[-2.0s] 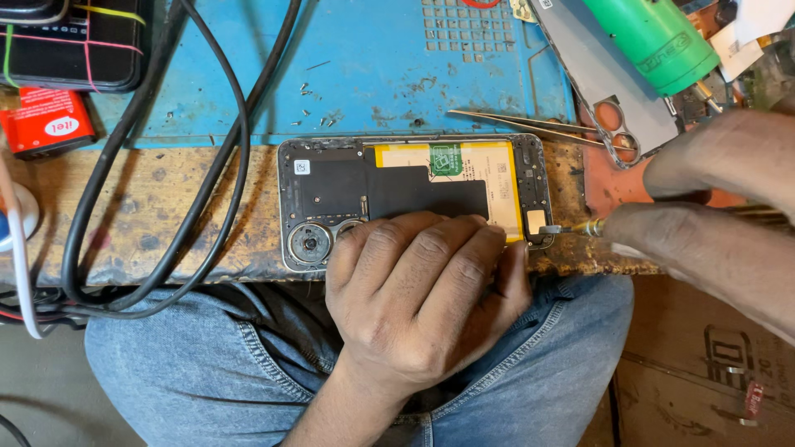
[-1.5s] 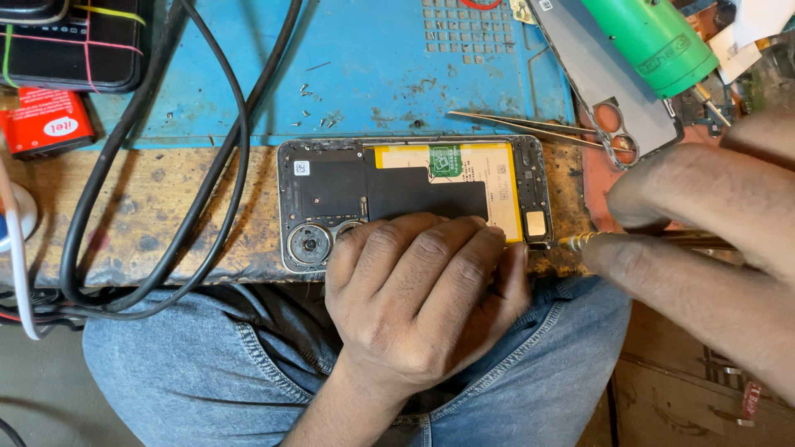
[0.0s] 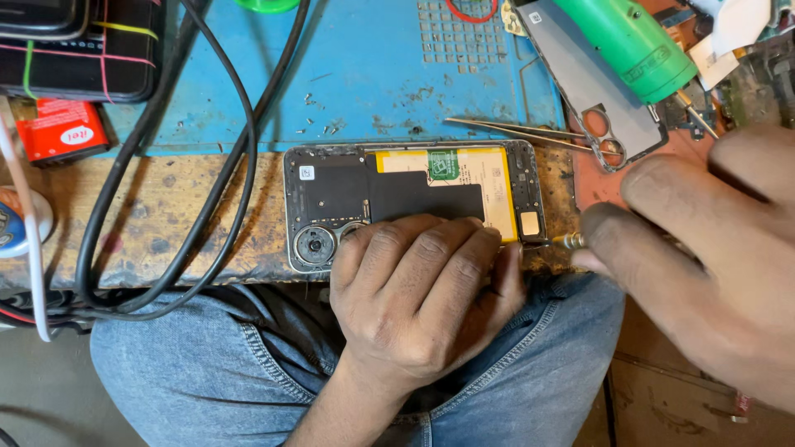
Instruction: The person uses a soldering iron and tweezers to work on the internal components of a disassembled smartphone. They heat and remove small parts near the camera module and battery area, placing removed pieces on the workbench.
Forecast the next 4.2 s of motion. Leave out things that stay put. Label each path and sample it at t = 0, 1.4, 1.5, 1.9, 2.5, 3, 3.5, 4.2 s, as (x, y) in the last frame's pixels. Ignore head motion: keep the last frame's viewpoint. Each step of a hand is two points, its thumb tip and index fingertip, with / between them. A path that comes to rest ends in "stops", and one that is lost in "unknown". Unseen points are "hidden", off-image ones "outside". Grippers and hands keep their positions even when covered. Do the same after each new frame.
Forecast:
gold precision screwdriver: (576, 242) (714, 91) (702, 96) (678, 136) stops
metal tweezers: (534, 134) (534, 134) (534, 134) (547, 132) (725, 292) (674, 313) (664, 323) (657, 328)
left hand: (506, 243)/(489, 237) (520, 262)/(501, 238) (520, 262)/(503, 241) (517, 270)/(503, 241) (521, 260)/(503, 235) (521, 261)/(504, 236) (523, 261)/(514, 232) (523, 263)/(522, 233)
right hand: (581, 267)/(619, 227) (738, 109)/(753, 91) (717, 120)/(736, 107) (588, 161)/(599, 117) (680, 273)/(703, 268) (619, 287)/(667, 293) (614, 291)/(667, 300) (604, 294)/(661, 303)

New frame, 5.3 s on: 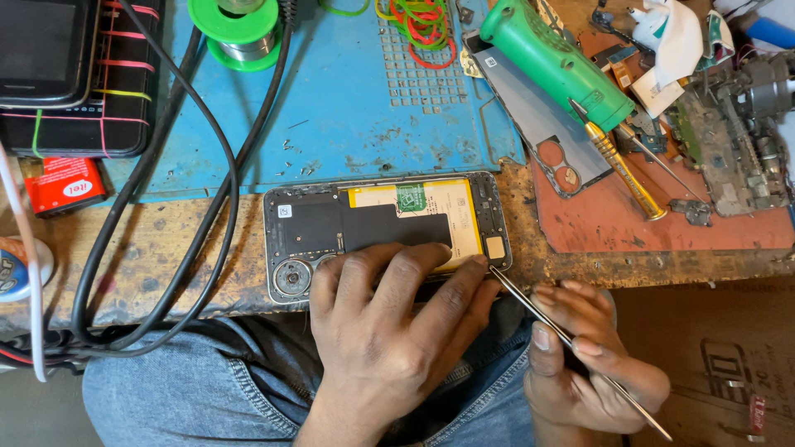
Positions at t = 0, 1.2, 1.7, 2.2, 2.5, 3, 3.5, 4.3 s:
metal tweezers: (580, 353) (584, 358) (572, 360) (615, 368) (624, 372) (638, 364) (638, 369) (622, 373)
left hand: (482, 287)/(472, 262) (498, 299)/(487, 262) (501, 307)/(496, 259) (503, 294)/(495, 245) (486, 281)/(504, 251) (485, 274)/(496, 244) (486, 281)/(496, 249) (481, 305)/(507, 266)
right hand: (547, 329)/(599, 340) (541, 330)/(594, 342) (539, 332)/(583, 350) (572, 340)/(624, 353) (578, 339)/(632, 347) (566, 329)/(623, 322) (562, 328)/(615, 321) (551, 325)/(577, 324)

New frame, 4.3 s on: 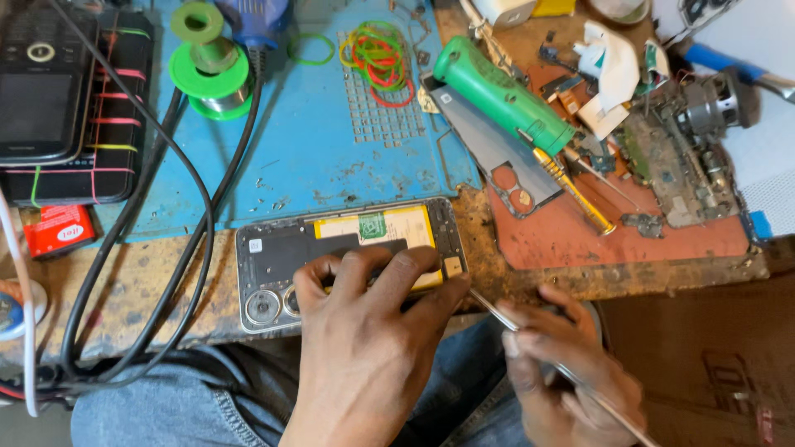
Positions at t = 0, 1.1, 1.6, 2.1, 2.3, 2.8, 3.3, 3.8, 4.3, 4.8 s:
metal tweezers: (565, 370) (563, 364) (553, 320) (571, 324) (559, 323) (557, 324) (564, 331) stops
left hand: (441, 317)/(459, 280) (455, 296)/(448, 255) (445, 295)/(450, 267) (301, 202)/(286, 197) (283, 174)/(261, 171) (278, 169)/(262, 165) (220, 150)/(200, 146) (363, 93)/(364, 100) (372, 122)/(352, 111) (366, 120)/(356, 112)
right hand: (513, 334)/(531, 330) (518, 337)/(551, 331) (508, 302)/(534, 290) (522, 305)/(551, 298) (512, 305)/(540, 298) (512, 303)/(539, 295) (517, 307)/(544, 305) (519, 309)/(548, 304) stops

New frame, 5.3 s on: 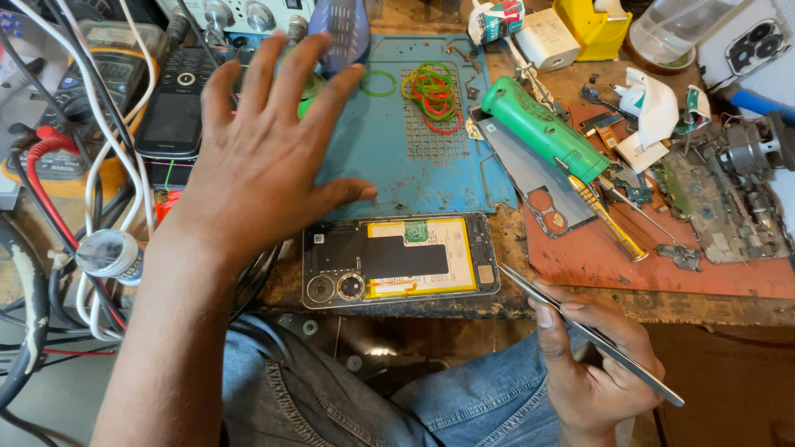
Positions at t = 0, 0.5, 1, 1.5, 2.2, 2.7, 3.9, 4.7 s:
metal tweezers: (590, 333) (587, 331) (589, 335) (570, 336) (549, 337) (576, 395) (566, 347) (525, 342)
left hand: (367, 192)/(351, 82) (311, 200)/(279, 79) (314, 184)/(298, 85) (470, 310)/(466, 229) (470, 304)/(475, 243) (487, 371)/(490, 347) (481, 336)/(471, 253) (473, 334)/(473, 247)
right hand: (547, 309)/(573, 307) (543, 309)/(567, 307) (544, 310)/(569, 308) (527, 310)/(550, 303) (519, 305)/(540, 308) (591, 401)/(610, 380) (523, 311)/(537, 302) (504, 312)/(515, 313)

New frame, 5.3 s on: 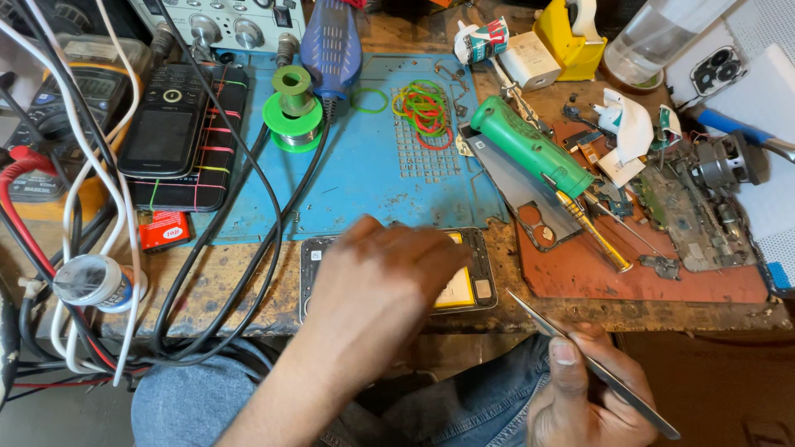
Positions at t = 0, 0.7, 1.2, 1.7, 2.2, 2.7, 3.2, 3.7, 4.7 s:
metal tweezers: (593, 364) (573, 344) (566, 330) (579, 362) (511, 369) (490, 366) (473, 366) (460, 374) (451, 369)
opened smartphone with yellow-edged battery: (397, 273) (397, 273) (398, 277) (394, 273) (407, 278) (405, 274) (407, 275) (411, 277) (414, 278)
double-ring camera lens cover: (331, 295) (331, 295) (331, 295) (331, 295) (331, 295) (331, 295) (331, 295) (331, 295) (345, 303)
left hand: (435, 275)/(455, 258) (412, 193)/(427, 191) (487, 315)/(467, 224) (379, 334)/(334, 216) (383, 335)/(328, 227) (364, 336)/(345, 266) (362, 331)/(343, 274) (363, 333)/(349, 285) (365, 335)/(354, 286)
right hand: (554, 344)/(566, 341) (533, 319)/(553, 303) (526, 304)/(540, 289) (554, 357)/(575, 344) (500, 375)/(516, 353) (469, 366)/(485, 351) (452, 358)/(464, 343) (441, 367)/(454, 359) (431, 361)/(443, 353)

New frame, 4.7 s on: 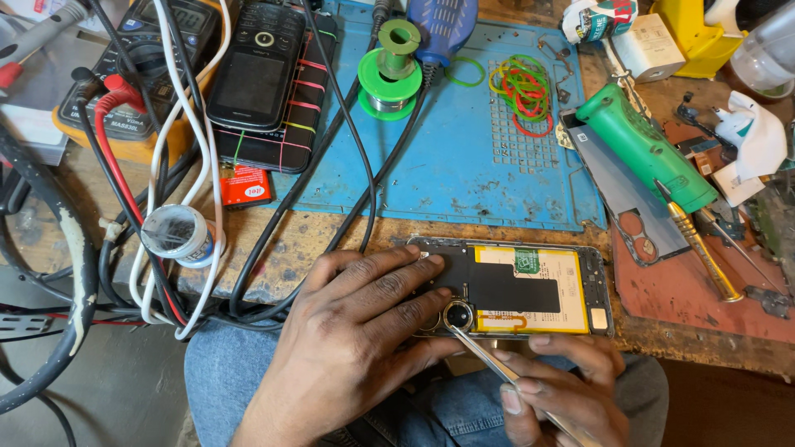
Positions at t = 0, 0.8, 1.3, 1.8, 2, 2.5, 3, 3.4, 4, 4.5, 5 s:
gold precision screwdriver: (697, 245) (697, 245) (697, 245) (697, 245) (697, 245) (697, 245) (697, 245) (697, 250) (716, 245) (790, 276) outside
metal tweezers: (525, 392) (529, 400) (523, 401) (560, 418) (558, 426) outside (718, 359) (671, 321) stops
double-ring camera lens cover: (443, 315) (445, 315) (443, 315) (445, 300) (445, 289) (451, 210) (455, 157) stops
left hand: (449, 349)/(444, 293) (447, 350)/(447, 291) (446, 361)/(442, 285) (434, 319)/(431, 286) (435, 306)/(432, 272) (468, 158)/(458, 159) (473, 213)/(463, 167) (505, 347)/(480, 282) (520, 367)/(493, 281) (493, 340)/(450, 247) (590, 395)/(600, 351)
right hand: (506, 381)/(526, 377) (490, 375)/(502, 372) (481, 376)/(498, 369) (508, 381)/(533, 373) (509, 388)/(539, 379) (592, 431)/(625, 424) (679, 346)/(697, 342) (711, 295)/(744, 276) (714, 272)/(742, 262) (769, 299)/outside outside

